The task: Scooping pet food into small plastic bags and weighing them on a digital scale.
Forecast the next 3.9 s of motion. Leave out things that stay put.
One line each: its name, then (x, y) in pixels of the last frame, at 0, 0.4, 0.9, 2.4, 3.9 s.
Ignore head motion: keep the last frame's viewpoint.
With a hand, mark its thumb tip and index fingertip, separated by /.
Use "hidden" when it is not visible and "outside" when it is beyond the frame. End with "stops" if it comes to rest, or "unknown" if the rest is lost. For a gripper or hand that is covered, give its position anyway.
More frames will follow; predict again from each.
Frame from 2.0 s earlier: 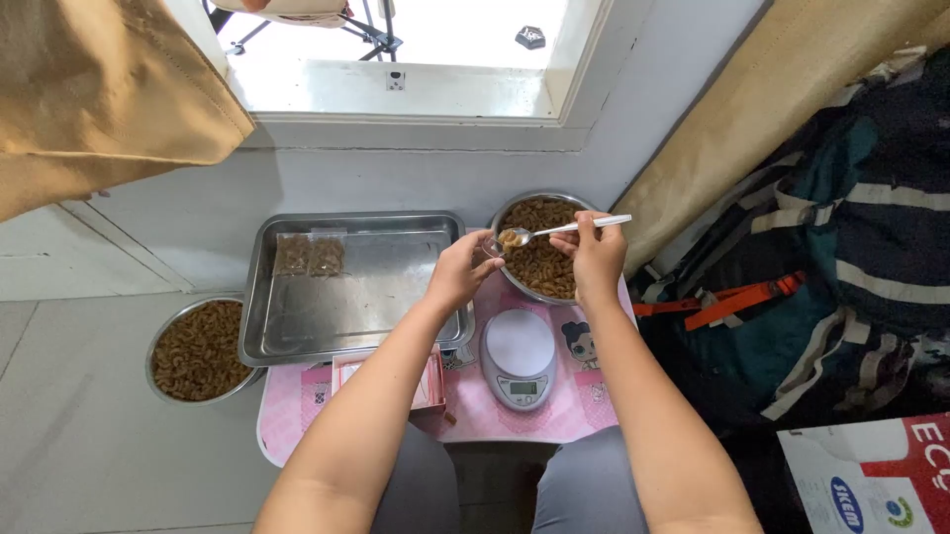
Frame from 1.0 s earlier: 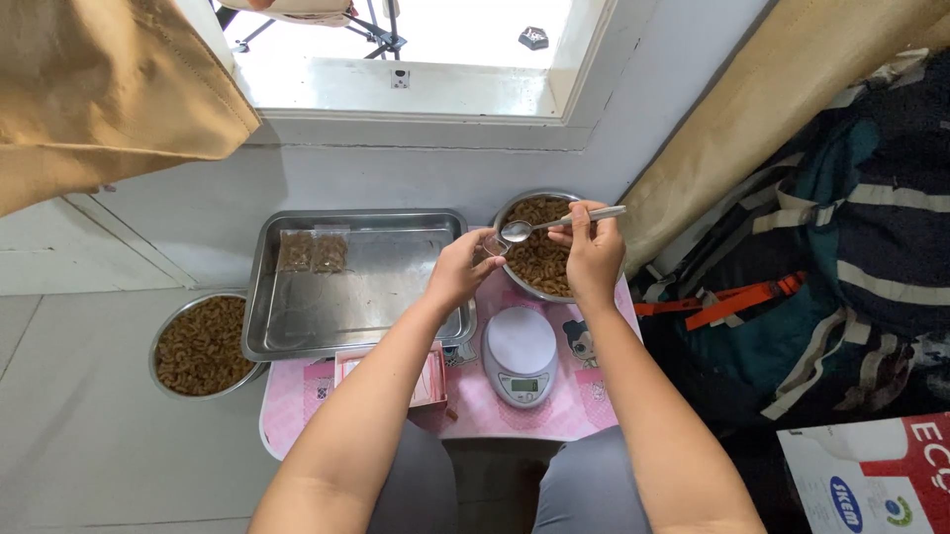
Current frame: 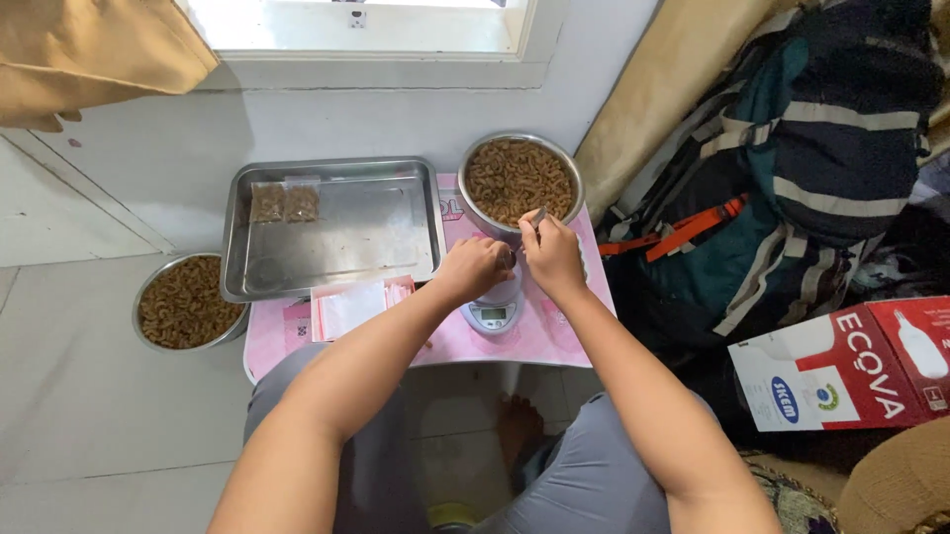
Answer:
metal spoon: (533, 228) (547, 239) (569, 243) (530, 192) (565, 169)
small clear zip bag of pet food: (499, 267) (491, 270) (486, 270) (470, 227) (464, 219)
left hand: (513, 279)/(502, 260) (488, 259)/(479, 227) (385, 192)/(373, 181) (486, 243)/(475, 226) (478, 232)/(472, 213)
right hand: (525, 219)/(523, 225) (550, 223)/(546, 226) (579, 228)/(573, 232) (543, 176)/(535, 182) (578, 155)/(571, 160)

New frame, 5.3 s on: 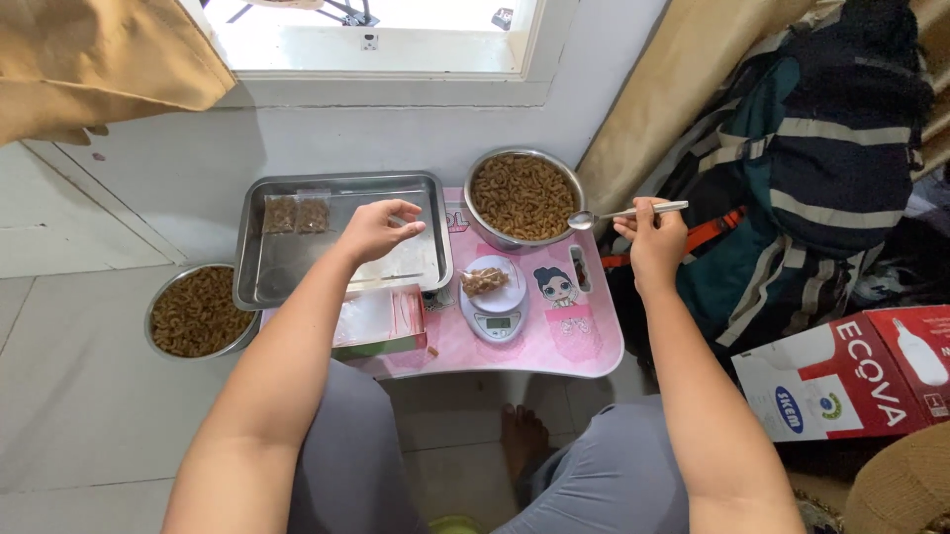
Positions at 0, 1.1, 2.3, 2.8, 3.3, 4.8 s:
metal spoon: (628, 212) (540, 229) (505, 198) (568, 182) (604, 192) (604, 213)
small clear zip bag of pet food: (485, 280) (491, 260) (452, 214) (449, 215) (492, 271) (490, 281)
left hand: (423, 230)/(419, 214) (502, 275)/(490, 254) (470, 232)/(457, 207) (467, 230)/(451, 207) (503, 288)/(495, 263) (460, 256)/(463, 238)
right hand: (645, 201)/(637, 203) (548, 213)/(543, 217) (521, 183)/(515, 185) (582, 171)/(577, 172) (622, 182)/(616, 182) (619, 200)/(612, 202)

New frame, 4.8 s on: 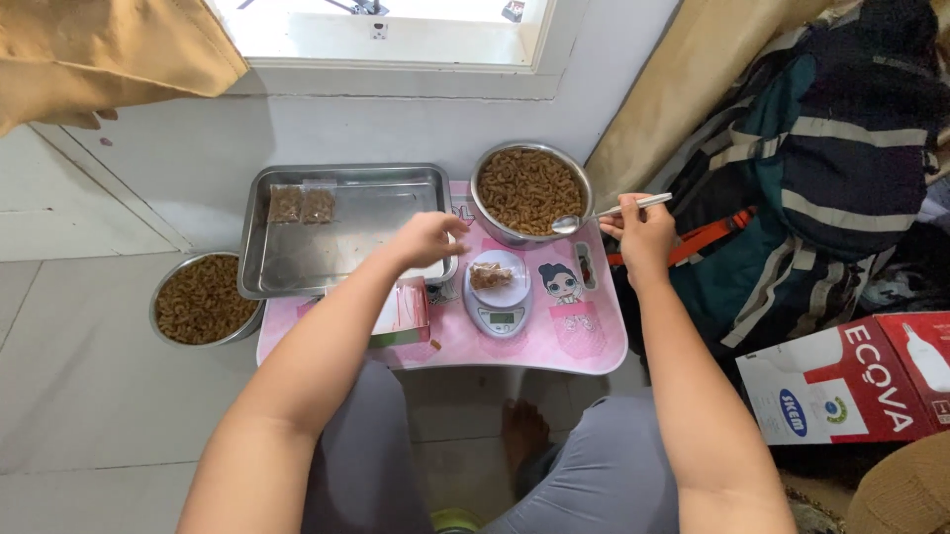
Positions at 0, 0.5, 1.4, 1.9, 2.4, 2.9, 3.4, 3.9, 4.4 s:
metal spoon: (612, 211) (582, 196) (568, 192) (614, 205) (636, 225) (627, 224) (618, 218) (596, 216) (575, 245)
left hand: (465, 250)/(468, 232) (506, 288)/(504, 270) (503, 280)/(494, 264) (465, 239)/(468, 222) (427, 223)/(424, 207) (448, 232)/(446, 214) (468, 243)/(467, 226) (515, 306)/(514, 266) (513, 296)/(510, 269)
right hand: (628, 197)/(620, 199) (599, 183)/(592, 185) (577, 174)/(575, 181) (631, 192)/(624, 197) (653, 211)/(645, 215) (643, 210)/(634, 214) (635, 204)/(626, 209) (608, 199)/(603, 203) (588, 230)/(581, 233)

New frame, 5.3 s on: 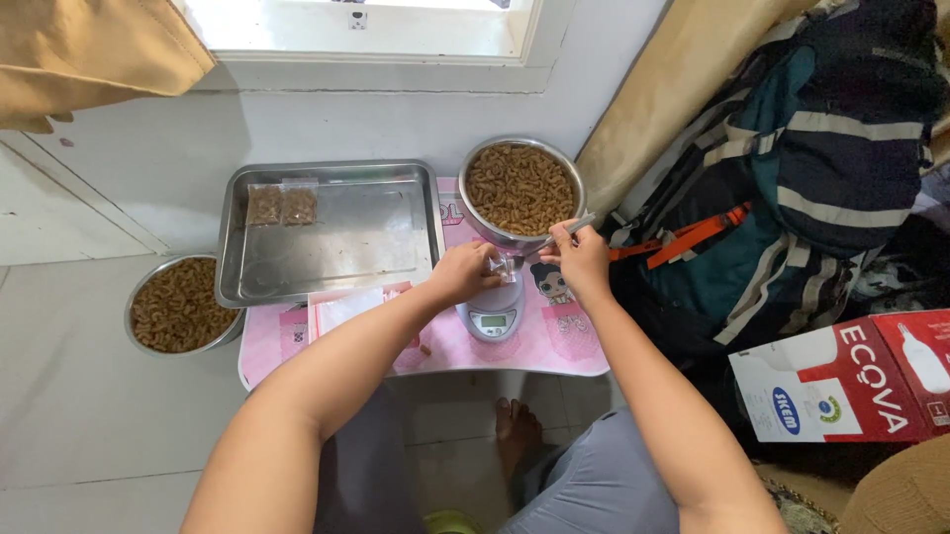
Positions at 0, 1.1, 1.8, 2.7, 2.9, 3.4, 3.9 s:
metal spoon: (546, 243) (597, 203) (627, 215) (596, 207) (564, 205) (567, 219) (564, 225)
small clear zip bag of pet food: (499, 268) (498, 272) (487, 276) (487, 276) (487, 276) (494, 275) (483, 216)
left hand: (500, 281)/(494, 261) (507, 286)/(499, 255) (411, 199)/(404, 187) (455, 226)/(454, 213) (474, 252)/(477, 239) (502, 273)/(498, 265) (489, 215)/(480, 213)
right hand: (558, 227)/(553, 231) (617, 194)/(609, 191) (649, 207)/(638, 204) (607, 193)/(603, 193) (563, 194)/(563, 197) (561, 214)/(584, 207) (528, 257)/(533, 262)

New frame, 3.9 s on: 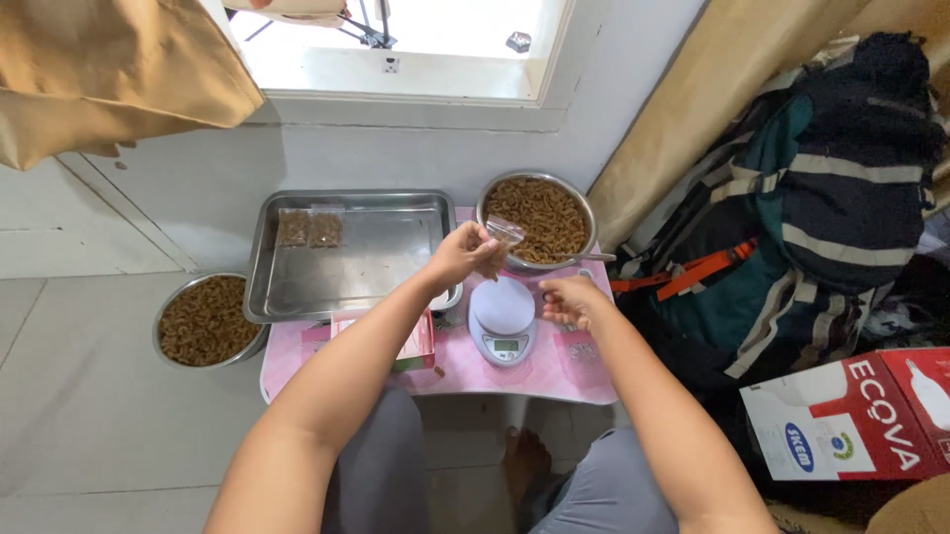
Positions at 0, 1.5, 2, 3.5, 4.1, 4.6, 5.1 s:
small clear zip bag of pet food: (497, 243) (451, 201) (449, 206) (452, 215) stops
left hand: (504, 242)/(495, 241) (454, 199)/(446, 185) (451, 197)/(445, 191) (456, 202)/(447, 187) (465, 206)/(455, 190) (459, 198)/(454, 198) (460, 195)/(457, 198)
right hand: (539, 284)/(544, 290) (447, 219)/(454, 211) (441, 215)/(449, 207) (454, 200)/(457, 199) (453, 205)/(458, 203) (448, 201)/(453, 198) (457, 199)/(458, 203)

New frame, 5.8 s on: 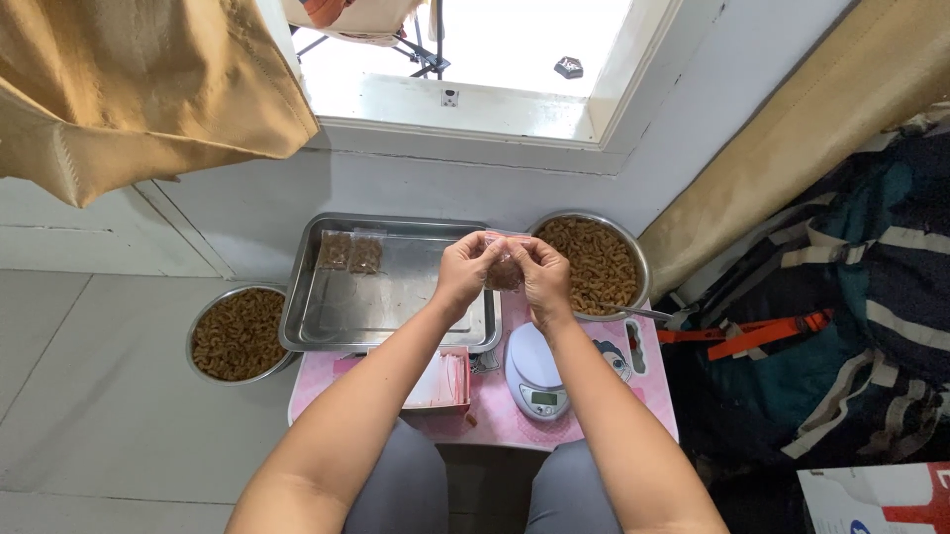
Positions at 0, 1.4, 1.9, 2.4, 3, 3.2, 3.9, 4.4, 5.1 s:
small clear zip bag of pet food: (505, 263) (503, 260) (501, 256) (500, 247) (485, 248) (471, 248) (412, 252) (406, 251) (400, 252)
left hand: (505, 238)/(506, 243) (488, 233)/(501, 235) (506, 269)/(502, 258) (496, 257)/(494, 254) (484, 270)/(476, 251) (467, 269)/(459, 256) (381, 261)/(376, 256) stops
right hand: (506, 237)/(505, 239) (521, 235)/(512, 230) (515, 242)/(512, 238) (494, 251)/(494, 255) (479, 262)/(484, 258) (465, 265)/(469, 263) (407, 254)/(422, 250) (407, 255)/(423, 239) (418, 262)/(417, 248)

